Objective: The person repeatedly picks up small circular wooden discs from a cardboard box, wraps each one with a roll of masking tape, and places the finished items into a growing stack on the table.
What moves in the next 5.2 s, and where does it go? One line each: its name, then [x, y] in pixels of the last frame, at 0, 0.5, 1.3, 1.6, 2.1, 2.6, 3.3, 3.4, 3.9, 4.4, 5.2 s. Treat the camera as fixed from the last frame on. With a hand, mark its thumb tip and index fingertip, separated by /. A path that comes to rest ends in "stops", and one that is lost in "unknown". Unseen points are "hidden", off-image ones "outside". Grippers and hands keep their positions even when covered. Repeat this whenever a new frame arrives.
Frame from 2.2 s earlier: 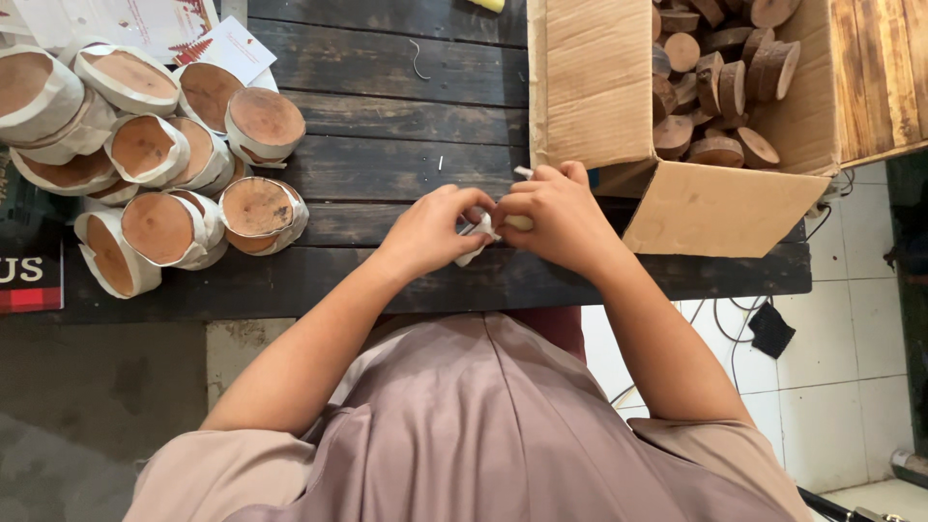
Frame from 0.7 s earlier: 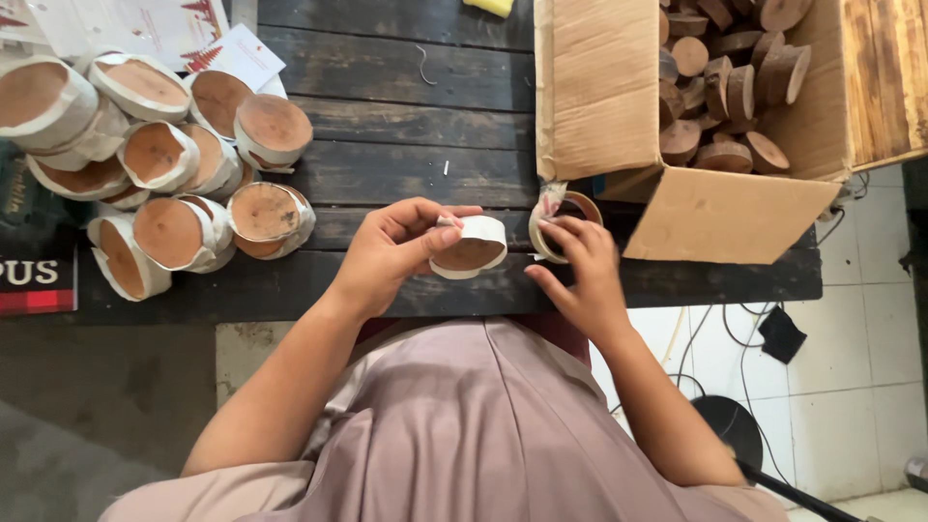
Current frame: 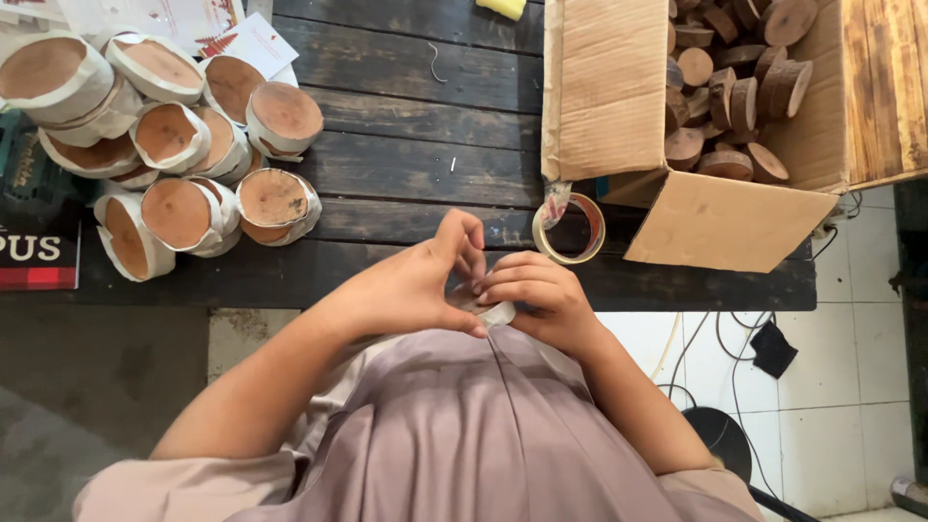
wooden disc with dark stains and taped rim: [484, 304] [280, 186] [258, 197] stops
roll of masking tape: [568, 228] [568, 228] [568, 228] [568, 228] [568, 228] [568, 228] [573, 226] [571, 226] [550, 226] [527, 226] [537, 293]
wooden disc with small dark specks: hidden hidden hidden hidden [727, 68] [542, 204] [466, 233] [463, 233] [457, 252] [470, 280] [466, 279]
left hand: [482, 339]/[479, 254] [314, 212]/[250, 124] [416, 211]/[422, 189] [419, 209]/[427, 187] [420, 210]/[424, 186] [432, 212]/[439, 198] [477, 245]/[476, 217] [473, 245]/[463, 202] [448, 238]/[433, 217] [499, 247]/[491, 232] [472, 240]/[480, 183]
right hand: [484, 313]/[483, 300] [514, 268]/[512, 241] [837, 121]/[847, 94] [704, 101]/[710, 47] [739, 83]/[754, 57] [534, 222]/[572, 164] [545, 264]/[551, 240] [550, 261]/[550, 243] [547, 234]/[552, 202] [513, 273]/[518, 229] [531, 260]/[527, 249]

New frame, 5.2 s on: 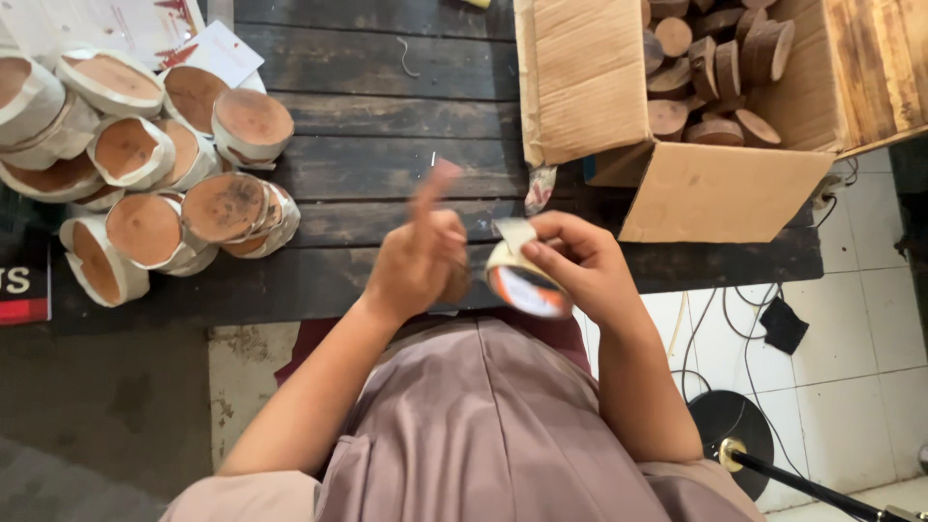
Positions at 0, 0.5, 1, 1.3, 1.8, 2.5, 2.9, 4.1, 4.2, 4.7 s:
roll of masking tape: [528, 281] [513, 320] [508, 318] [509, 320] [508, 321] [521, 318] [505, 302] [519, 309] [518, 306] [523, 288]
wooden disc with small dark specks: [451, 273] [464, 247] [461, 247] [461, 250] [464, 251] [468, 262] [432, 241] [450, 264] [455, 265] [478, 269]
left hand: [453, 231]/[456, 171] [459, 236]/[455, 183] [459, 243]/[456, 198] [462, 247]/[459, 206] [467, 251]/[463, 210] [488, 265]/[470, 238] [436, 242]/[397, 228] [410, 240]/[376, 229] [413, 241]/[377, 231] [436, 242]/[408, 227]
right hand: [517, 246]/[512, 236] [486, 288]/[491, 293] [484, 286]/[490, 292] [482, 285]/[488, 293] [482, 286]/[486, 293] [487, 290]/[489, 292] [493, 333]/[502, 268] [499, 323]/[496, 303] [497, 322]/[494, 302] [494, 296]/[506, 258]

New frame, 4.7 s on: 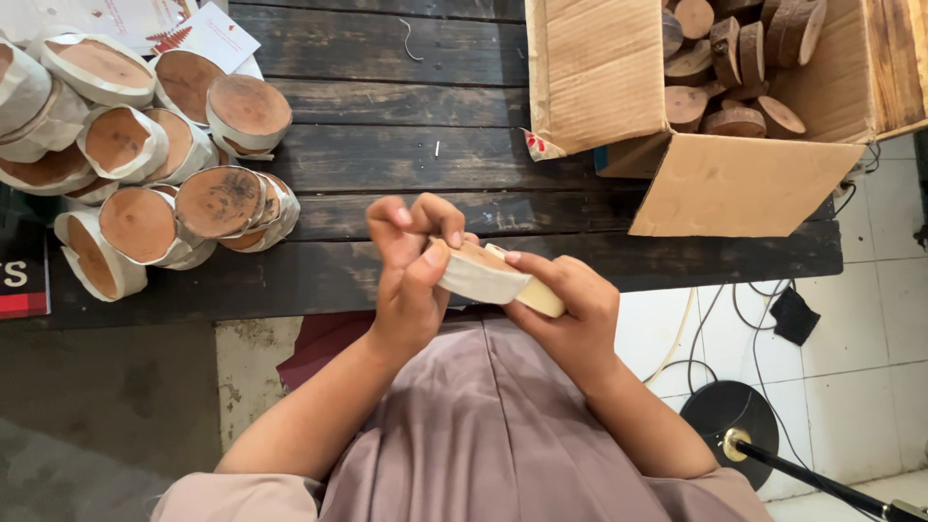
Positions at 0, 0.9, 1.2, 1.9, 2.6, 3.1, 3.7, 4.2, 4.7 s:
roll of masking tape: [526, 284] [533, 277] [542, 273] [538, 242] [556, 293] [571, 288] [558, 294] [569, 339] [575, 331]
wooden disc with small dark specks: [478, 270] [469, 250] [476, 273] [490, 262] [477, 281] [484, 291] [465, 285] [467, 339] [484, 333]
left hand: [434, 242]/[406, 226] [499, 290]/[466, 200] [507, 329]/[475, 227] [496, 258]/[508, 241] [468, 294]/[479, 287] [475, 299]/[485, 299] [445, 297]/[467, 301] [431, 374]/[453, 383] [455, 369]/[452, 362]
right hand: [496, 296]/[508, 257] [498, 295]/[522, 255] [504, 295]/[529, 245] [504, 258]/[502, 223] [535, 320]/[519, 300] [545, 319]/[529, 312] [552, 342]/[579, 284] [545, 387]/[556, 353] [541, 344]/[550, 312]

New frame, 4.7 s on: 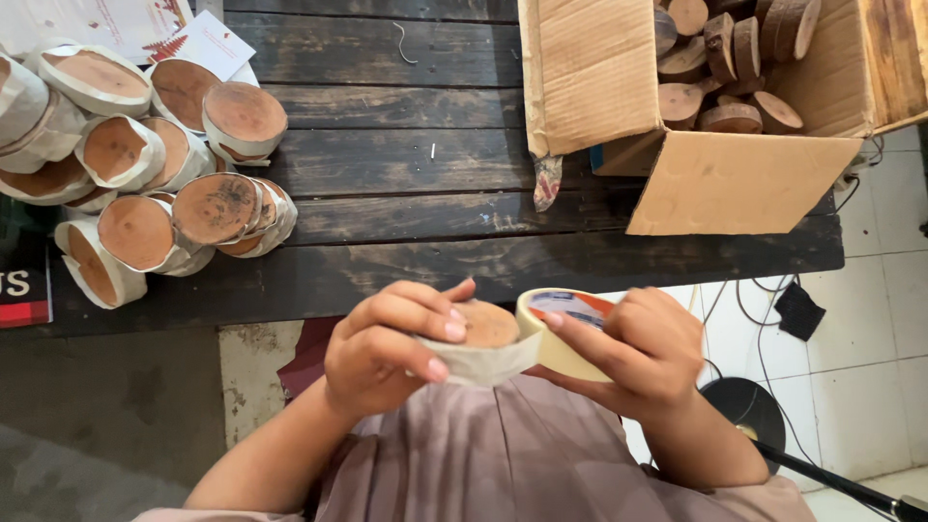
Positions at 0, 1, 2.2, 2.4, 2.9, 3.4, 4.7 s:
roll of masking tape: [571, 334] [553, 263] [552, 283] [548, 287] [542, 266] [522, 260] [525, 258]
wooden disc with small dark specks: [480, 338] [468, 268] [482, 327] [476, 318] [480, 296] [450, 252] [466, 273]
left hand: [451, 374]/[449, 367] [496, 295]/[478, 218] [483, 371]/[483, 298] [466, 358]/[454, 277] [482, 332]/[467, 246] [476, 273]/[479, 215] [485, 278]/[484, 267]
right hand: [538, 347]/[546, 316] [501, 281]/[502, 256] [530, 330]/[530, 283] [524, 325]/[519, 283] [515, 293]/[504, 268] [491, 295]/[498, 251] [501, 282]/[496, 260]

